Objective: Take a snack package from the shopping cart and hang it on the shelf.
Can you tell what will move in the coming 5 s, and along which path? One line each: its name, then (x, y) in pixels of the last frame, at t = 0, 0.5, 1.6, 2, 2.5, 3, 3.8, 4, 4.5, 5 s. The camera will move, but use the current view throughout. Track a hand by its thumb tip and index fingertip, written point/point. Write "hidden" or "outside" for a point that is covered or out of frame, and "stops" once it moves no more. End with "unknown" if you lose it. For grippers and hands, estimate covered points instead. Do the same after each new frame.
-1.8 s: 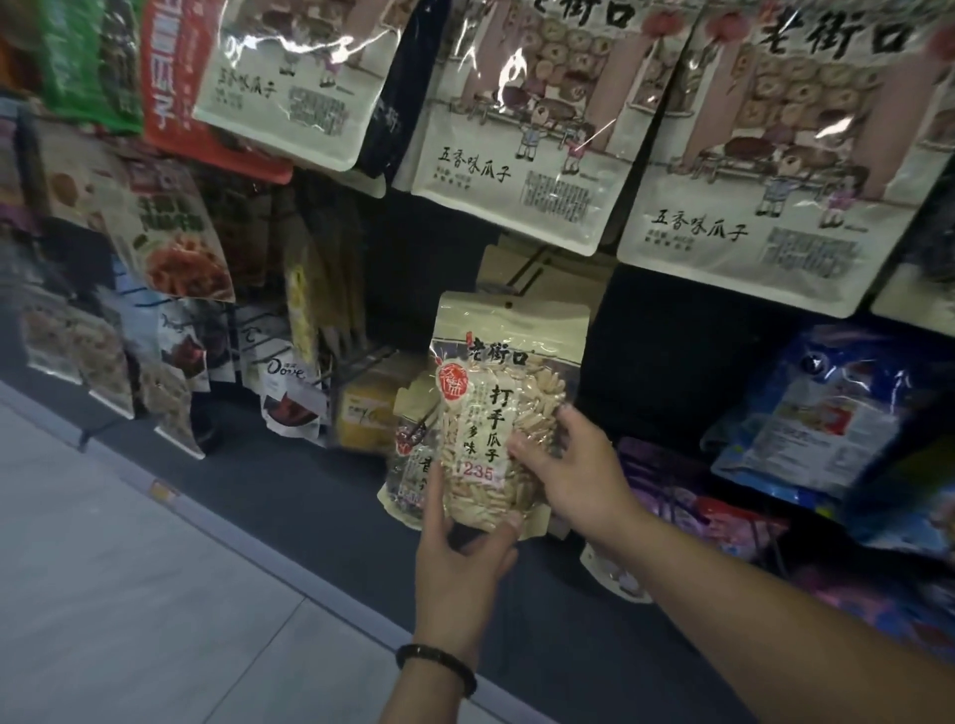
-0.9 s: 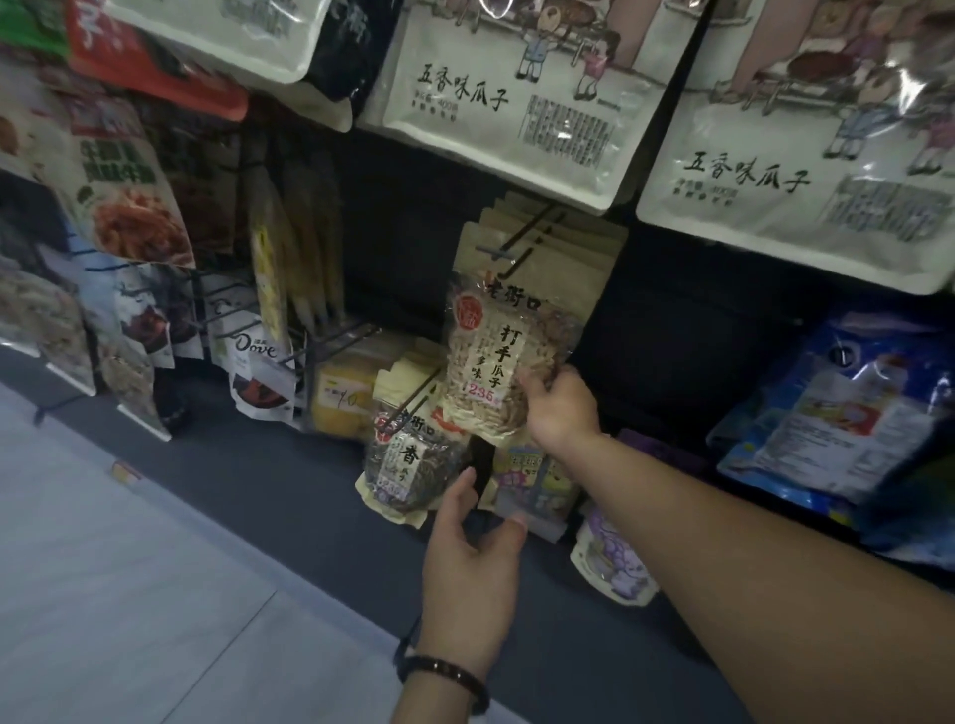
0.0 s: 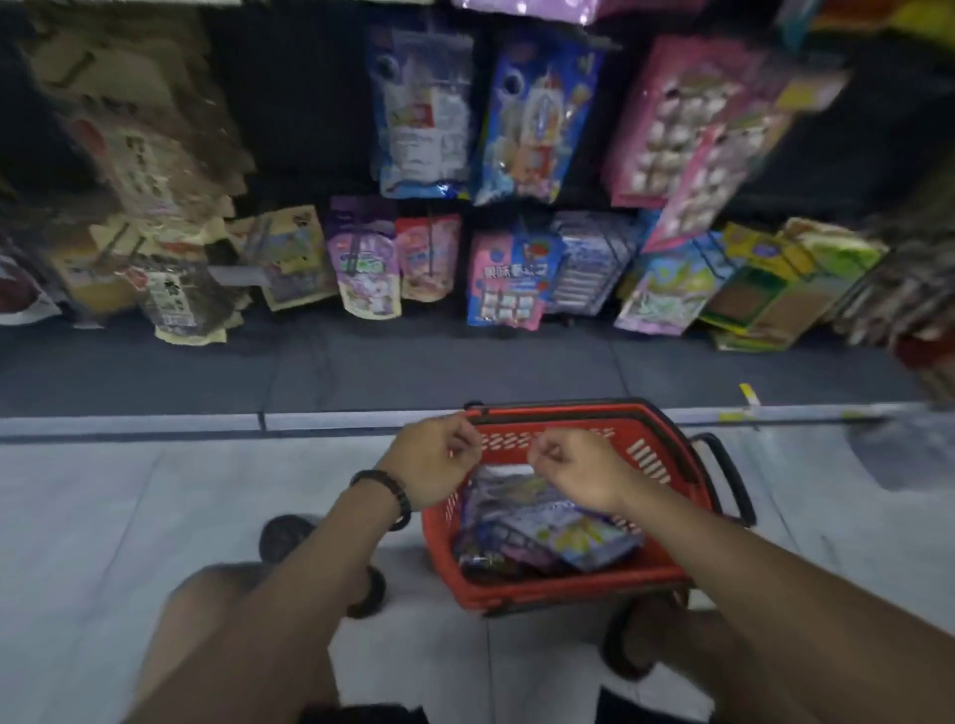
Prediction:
blue and purple marshmallow bag: (564, 531) (581, 518) (575, 463) (627, 451) (703, 368) (757, 241) outside outside outside outside
left hand: (473, 453)/(480, 451) (534, 496)/(526, 495) (531, 449)/(528, 420) (580, 407)/(589, 397) (667, 392)/(639, 354) (697, 265)/(680, 226) outside outside outside outside
right hand: (536, 460)/(534, 470) (589, 525)/(587, 532) (613, 414)/(604, 424) (700, 395)/(670, 411) (748, 405)/(729, 394) (809, 256)/(792, 250) outside outside outside outside

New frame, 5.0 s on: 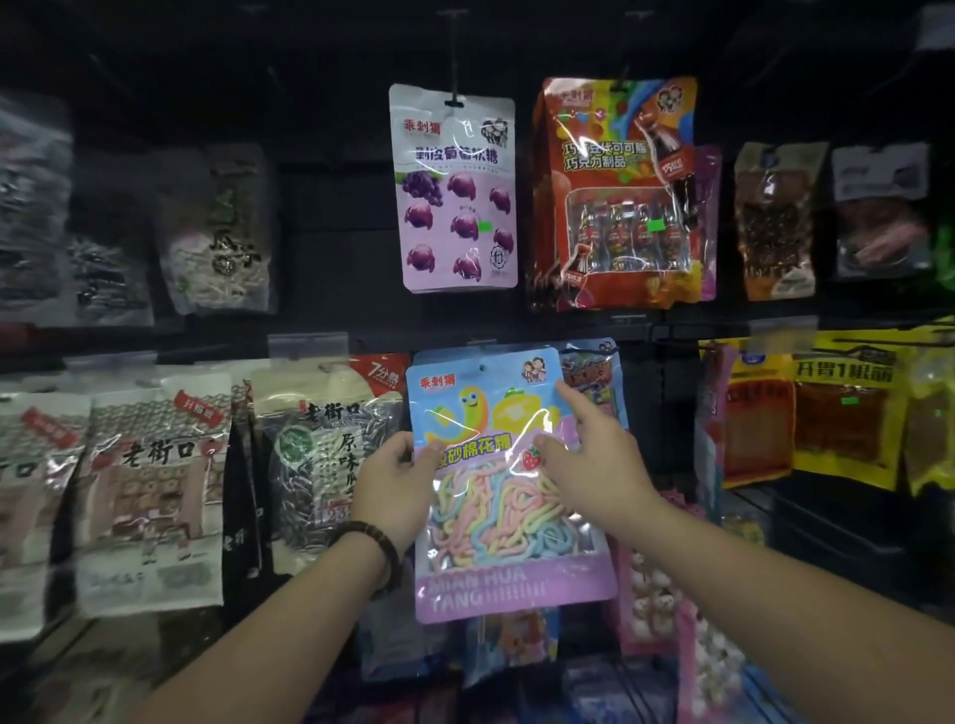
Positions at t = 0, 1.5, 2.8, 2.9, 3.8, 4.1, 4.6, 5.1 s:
blue and purple marshmallow bag: (503, 484) (483, 428) stops
blue and purple marshmallow bag: outside outside outside outside outside outside outside (522, 651)
left hand: (437, 440)/(434, 460) outside outside outside outside outside outside (443, 592)/(432, 598)
right hand: (543, 430)/(562, 371) outside outside outside outside outside outside (606, 594)/(606, 605)

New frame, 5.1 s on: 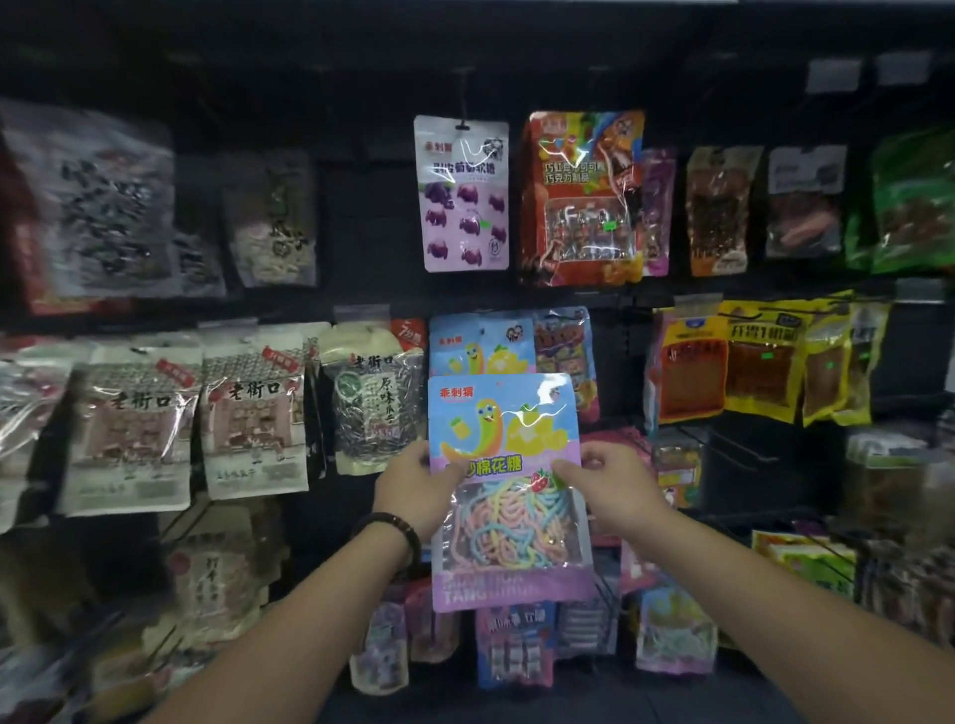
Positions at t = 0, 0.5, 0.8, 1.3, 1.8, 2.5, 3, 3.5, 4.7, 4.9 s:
blue and purple marshmallow bag: (507, 490) (484, 409) (487, 403) (486, 400) (486, 393) hidden hidden hidden (495, 410) (495, 410)
blue and white yogurt candy pack: outside outside outside outside outside outside outside outside outside (619, 689)
left hand: (462, 457)/(455, 461) (451, 388)/(439, 372) (456, 381)/(445, 364) (458, 386)/(446, 367) (467, 442)/(451, 418) outside outside outside outside outside
right hand: (555, 457)/(555, 463) (521, 385)/(544, 335) (525, 383)/(539, 339) (521, 387)/(532, 342) (555, 447)/(551, 427) outside outside outside outside outside

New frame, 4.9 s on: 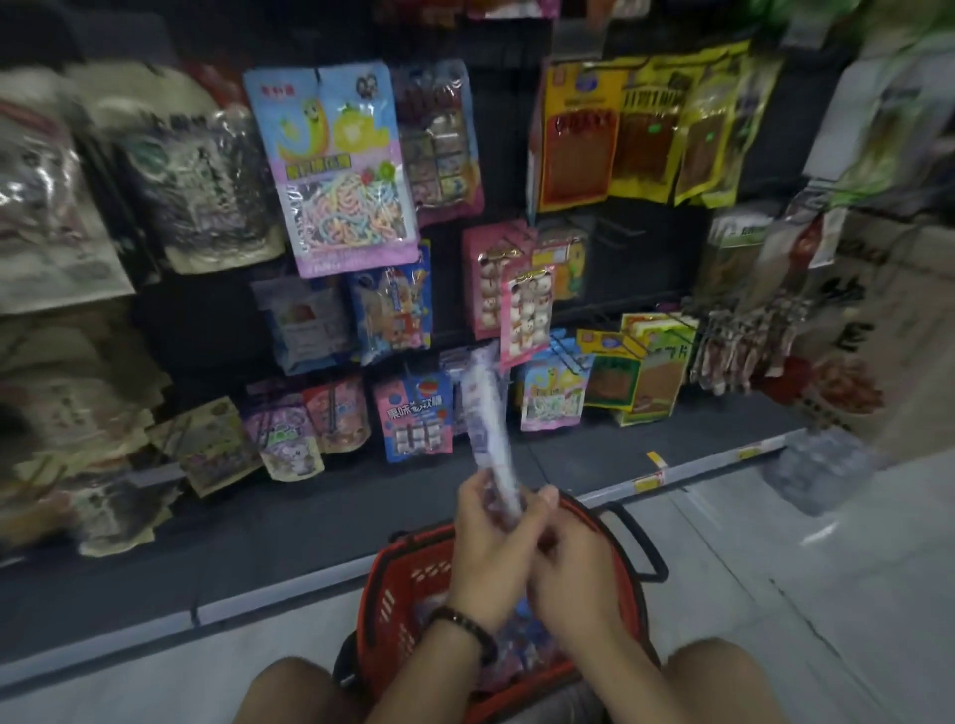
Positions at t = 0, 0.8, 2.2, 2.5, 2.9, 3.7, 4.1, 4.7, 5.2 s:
blue and white yogurt candy pack: (489, 433) (516, 516) (510, 438) (510, 440) (507, 433) (490, 406) stops
left hand: (547, 492)/(505, 477) (473, 519)/(468, 515) (492, 440)/(486, 442) (486, 454)/(484, 450) (484, 441)/(482, 439) (460, 420)/(460, 430) (482, 489)/(485, 495) (465, 566)/(456, 581) (461, 557)/(461, 572)
right hand: (518, 525)/(506, 495) (564, 507)/(561, 504) (540, 447)/(543, 434) (540, 454)/(545, 441) (536, 440)/(540, 427) (506, 456)/(506, 449) (511, 474)/(509, 480) (510, 615)/(517, 608) (521, 608)/(518, 584)

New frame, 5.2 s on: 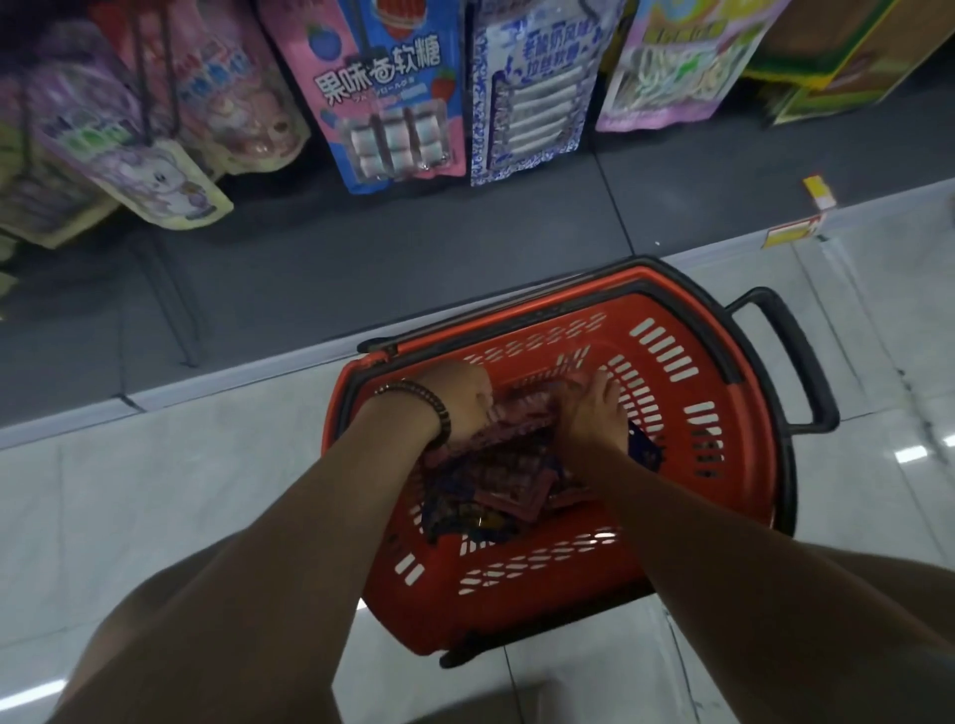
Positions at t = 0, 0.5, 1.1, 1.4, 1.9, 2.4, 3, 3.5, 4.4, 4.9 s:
blue and white yogurt candy pack: (515, 413) (544, 446) (568, 442) (490, 481) (553, 476) (606, 338) (595, 202) (582, 161) (568, 69) (558, 92)
left hand: (483, 395)/(483, 411) (458, 406)/(454, 388) (604, 639)/(529, 539) (592, 555)/(534, 512) (537, 545)/(526, 499) (571, 364)/(562, 341) (587, 187)/(554, 196) (574, 157)/(547, 176) (521, 173)/(519, 185) (503, 445)/(503, 445)
right hand: (566, 426)/(563, 393) (605, 401)/(614, 406) (714, 544)/(732, 587) outside (675, 535)/(689, 455) (702, 339)/(680, 340) (659, 196)/(668, 171) (648, 158)/(651, 117) (613, 198)/(608, 184) (561, 418)/(561, 428)

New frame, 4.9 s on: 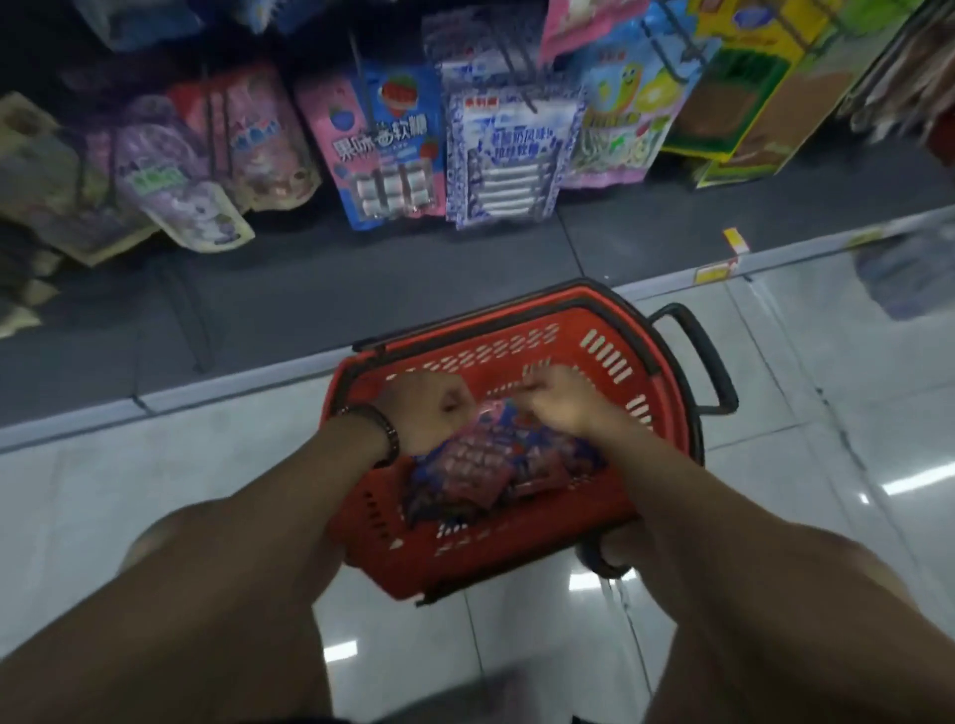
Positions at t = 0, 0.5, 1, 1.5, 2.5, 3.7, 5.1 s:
pink and blue fruit candy pack: (500, 433) (500, 429) (489, 429) (501, 417) (498, 342) (490, 229) (452, 305)
left hand: (466, 414)/(467, 416) (453, 398)/(442, 404) (450, 392)/(436, 403) (441, 444)/(416, 466) (446, 478)/(440, 445) (336, 378)/(351, 353) (371, 272)/(368, 273)
right hand: (516, 404)/(516, 413) (489, 452)/(489, 456) (473, 450)/(474, 454) (544, 449)/(532, 436) (555, 460)/(546, 438) (584, 269)/(559, 233) (445, 269)/(443, 256)

